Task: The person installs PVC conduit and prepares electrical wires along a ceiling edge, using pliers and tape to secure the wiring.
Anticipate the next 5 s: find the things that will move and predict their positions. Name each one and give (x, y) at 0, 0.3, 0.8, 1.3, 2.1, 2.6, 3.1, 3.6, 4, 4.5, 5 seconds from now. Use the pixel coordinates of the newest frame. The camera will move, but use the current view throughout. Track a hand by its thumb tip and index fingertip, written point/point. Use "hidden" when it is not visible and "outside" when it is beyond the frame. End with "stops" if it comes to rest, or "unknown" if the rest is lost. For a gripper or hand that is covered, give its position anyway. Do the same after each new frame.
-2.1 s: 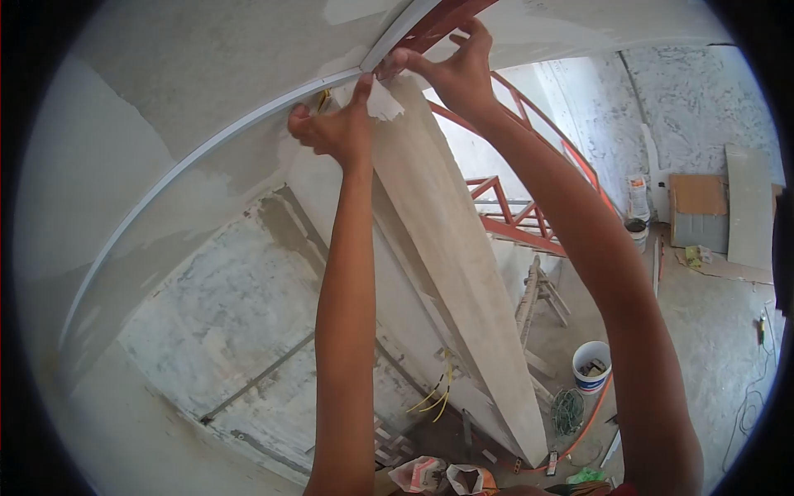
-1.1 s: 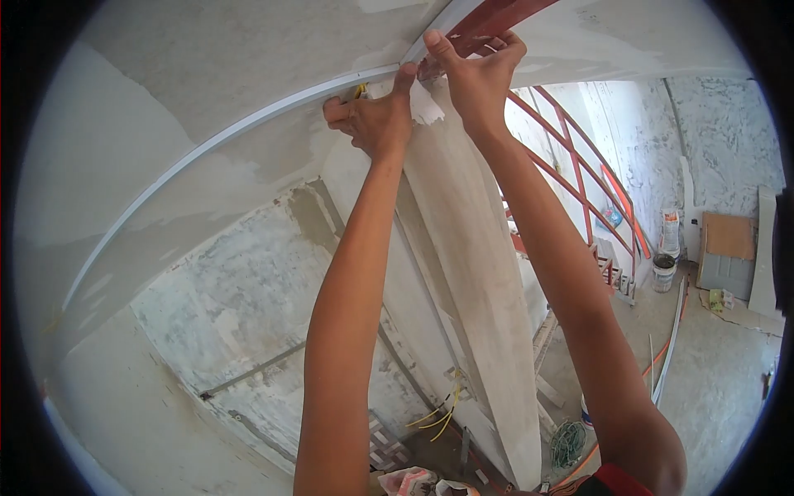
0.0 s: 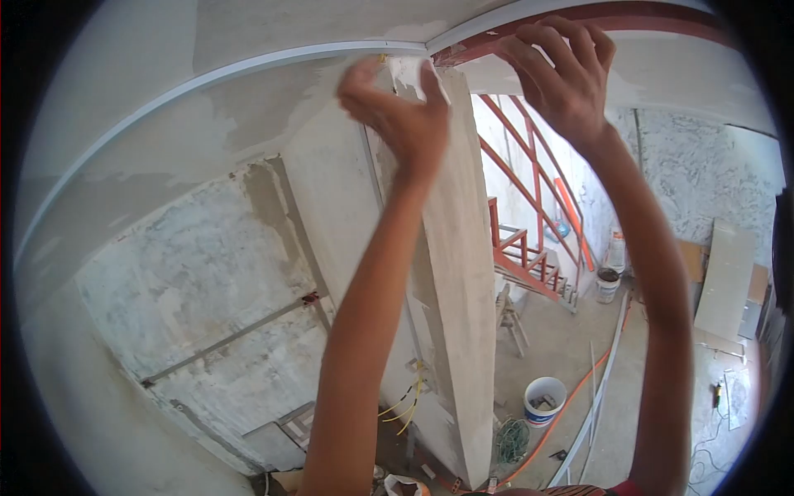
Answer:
long white PVC conduit strip: (533, 7) outside outside outside outside outside outside outside outside outside outside
left hand: (439, 70)/(376, 63) (468, 56)/(470, 49) (452, 48)/(458, 44) (446, 50)/(445, 44) (446, 48)/(448, 43) (449, 50)/(448, 43) (456, 43)/(453, 38) (451, 49)/(448, 42) (449, 46)/(448, 39) (450, 55)/(453, 49) (432, 58)/(440, 51)
right hand: (505, 53)/(506, 40) (518, 26)/(510, 16) (496, 24)/(500, 12) (494, 25)/(497, 11) (480, 27)/(559, 29) (470, 26)/(523, 25) (462, 31)/(502, 35) (506, 18)/(541, 18) (497, 9)/(518, 29) (470, 51)/(535, 35) (447, 43)/(522, 33)

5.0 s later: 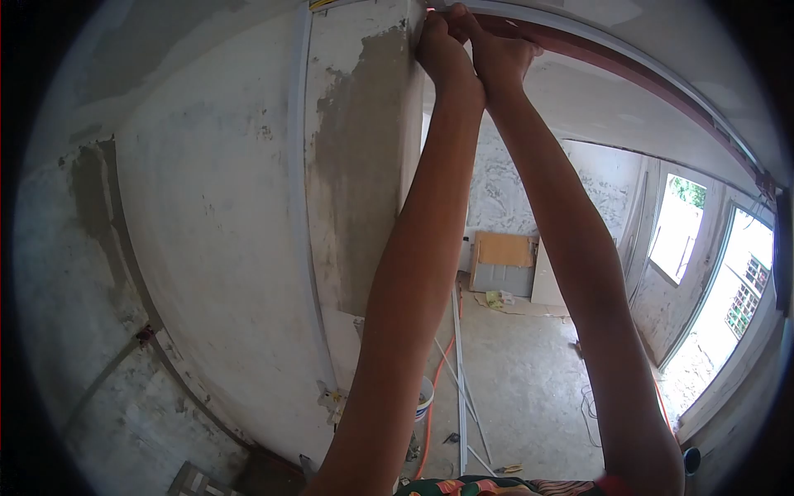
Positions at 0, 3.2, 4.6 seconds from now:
long white PVC conduit strip: (614, 40) (663, 74) (663, 74)
left hand: (442, 15)/(456, 13) (438, 340)/(426, 309) (409, 259)/(416, 246)
right hand: (463, 10)/(521, 36) (507, 487)/(507, 482) (404, 401)/(427, 341)

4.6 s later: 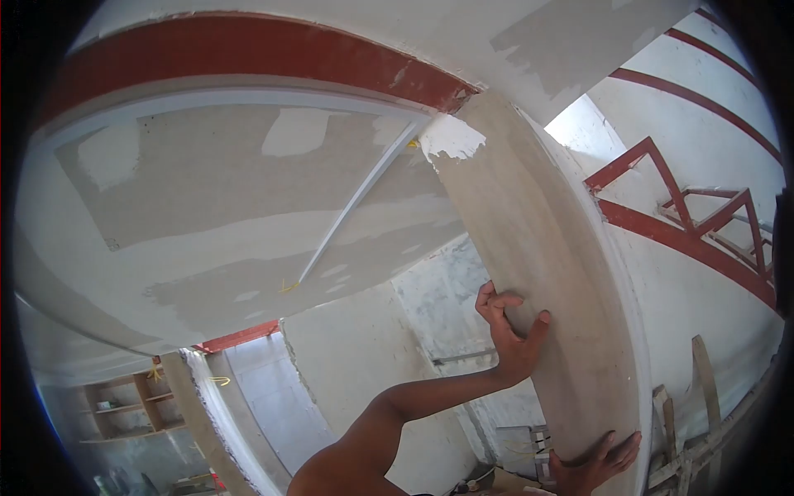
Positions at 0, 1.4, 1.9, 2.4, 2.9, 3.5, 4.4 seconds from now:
long white PVC conduit strip: (186, 98) (186, 98) (186, 98) (143, 69) (137, 70) (165, 36) (171, 32)
left hand: (548, 313)/(516, 300) (432, 98)/(440, 76) (438, 97)/(459, 73) (393, 100)/(417, 73) (123, 117)/(119, 107) (181, 101)/(189, 84) (189, 108)/(190, 93)

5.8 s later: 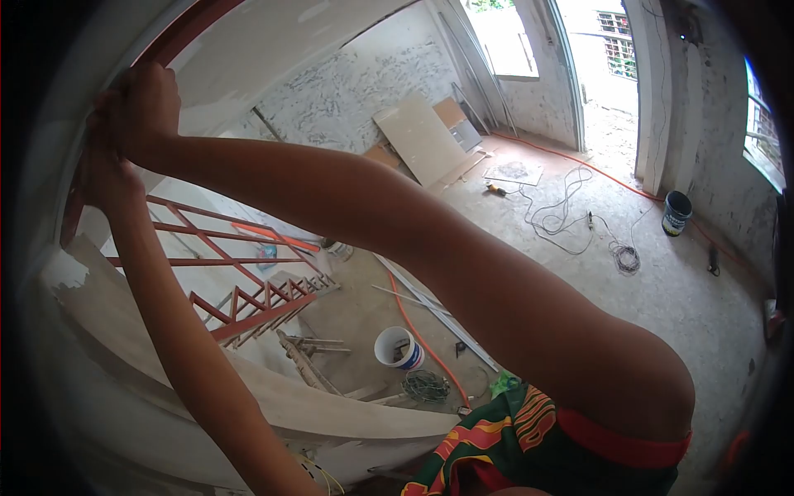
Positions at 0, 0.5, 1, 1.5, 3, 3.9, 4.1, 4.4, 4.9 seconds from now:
long white PVC conduit strip: (134, 52) (159, 27) (153, 29) (120, 72) (124, 55) (126, 51) (123, 54) (132, 46) (137, 53)
left hand: (100, 126)/(107, 107) (103, 143)/(101, 130) (98, 160)/(92, 149) (96, 155)/(95, 145) (59, 222)/(56, 226) (56, 220)/(52, 221) (54, 224)/(54, 222) (59, 228)/(56, 225) unknown
right hand: (114, 99)/(114, 108) (107, 122)/(109, 123) (100, 134)/(105, 133) (96, 130)/(103, 119) (57, 206)/(64, 192) (50, 214)/(60, 209) (55, 215)/(64, 209) (65, 189)/(72, 163) (73, 218)/(97, 174)

